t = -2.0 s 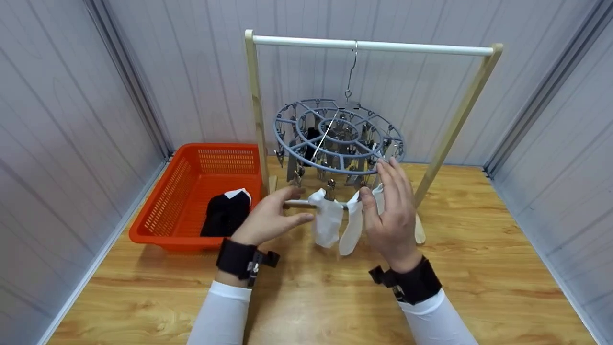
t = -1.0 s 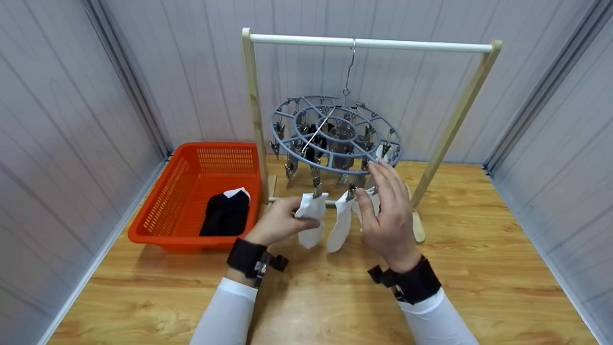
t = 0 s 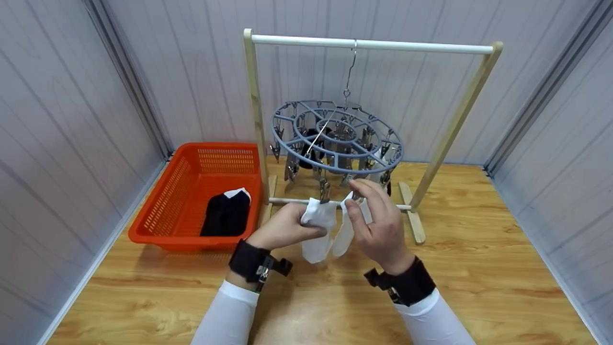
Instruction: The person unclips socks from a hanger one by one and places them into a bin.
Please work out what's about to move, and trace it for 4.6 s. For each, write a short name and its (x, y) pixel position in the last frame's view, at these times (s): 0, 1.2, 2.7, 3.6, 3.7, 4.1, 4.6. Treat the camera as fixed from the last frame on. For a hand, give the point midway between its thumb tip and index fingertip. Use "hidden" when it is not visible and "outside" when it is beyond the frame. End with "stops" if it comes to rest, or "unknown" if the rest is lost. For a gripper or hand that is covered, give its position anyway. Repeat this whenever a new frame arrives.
white sock: (318, 230) (324, 232) (321, 233) (317, 233) (316, 234) (312, 235) (302, 230)
left hand: (324, 223) (327, 229) (326, 227) (322, 228) (320, 229) (315, 231) (306, 225)

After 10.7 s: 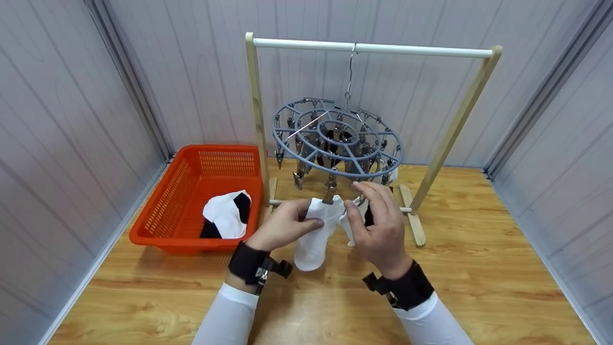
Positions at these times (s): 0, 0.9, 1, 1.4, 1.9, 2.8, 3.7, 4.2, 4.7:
white sock: (316, 235) (323, 240) (323, 240) (322, 240) (320, 238) (315, 239) (311, 238) (298, 230) (278, 217)
left hand: (321, 215) (330, 224) (330, 225) (329, 226) (327, 225) (323, 227) (318, 223) (304, 217) (281, 201)
right hand: (349, 191) (342, 188) (341, 188) (339, 193) (341, 194) (343, 194) (345, 190) (360, 184) (377, 173)

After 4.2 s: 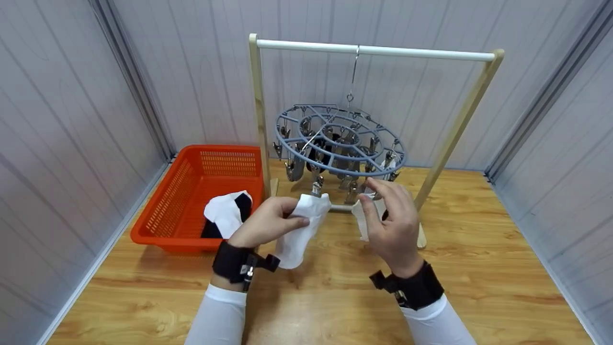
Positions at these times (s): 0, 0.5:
white sock: (300, 231) (279, 218)
left hand: (306, 218) (283, 202)
right hand: (362, 186) (379, 175)

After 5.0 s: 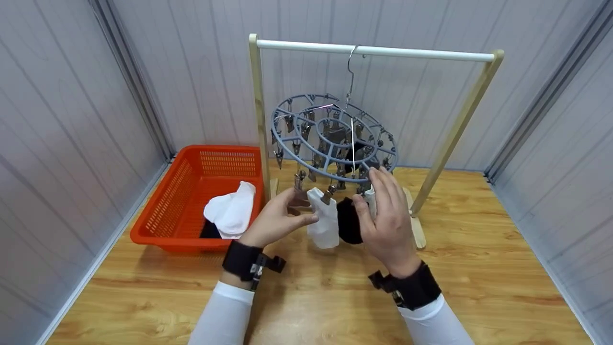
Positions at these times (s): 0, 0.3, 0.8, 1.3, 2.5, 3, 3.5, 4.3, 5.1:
white sock: (324, 220) (333, 227) (319, 221) (321, 225) (330, 234) (331, 236) (330, 232) (327, 226) (325, 229)
left hand: (313, 204) (317, 205) (321, 217) (324, 222) (335, 229) (334, 232) (333, 228) (329, 224) (328, 224)
right hand: (361, 182) (360, 183) (360, 184) (362, 186) (337, 194) (336, 197) (340, 198) stops

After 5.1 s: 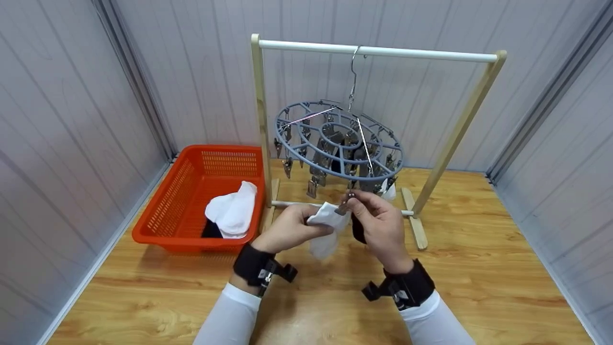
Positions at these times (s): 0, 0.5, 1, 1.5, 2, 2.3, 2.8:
white sock: (327, 229) (326, 235) (319, 236) (299, 230) (279, 222) (269, 214) (247, 200)
left hand: (329, 224) (327, 225) (320, 226) (300, 219) (281, 209) (267, 200) (245, 182)
right hand: (345, 195) (347, 195) (350, 194) (351, 191) (351, 192) (358, 191) (379, 180)

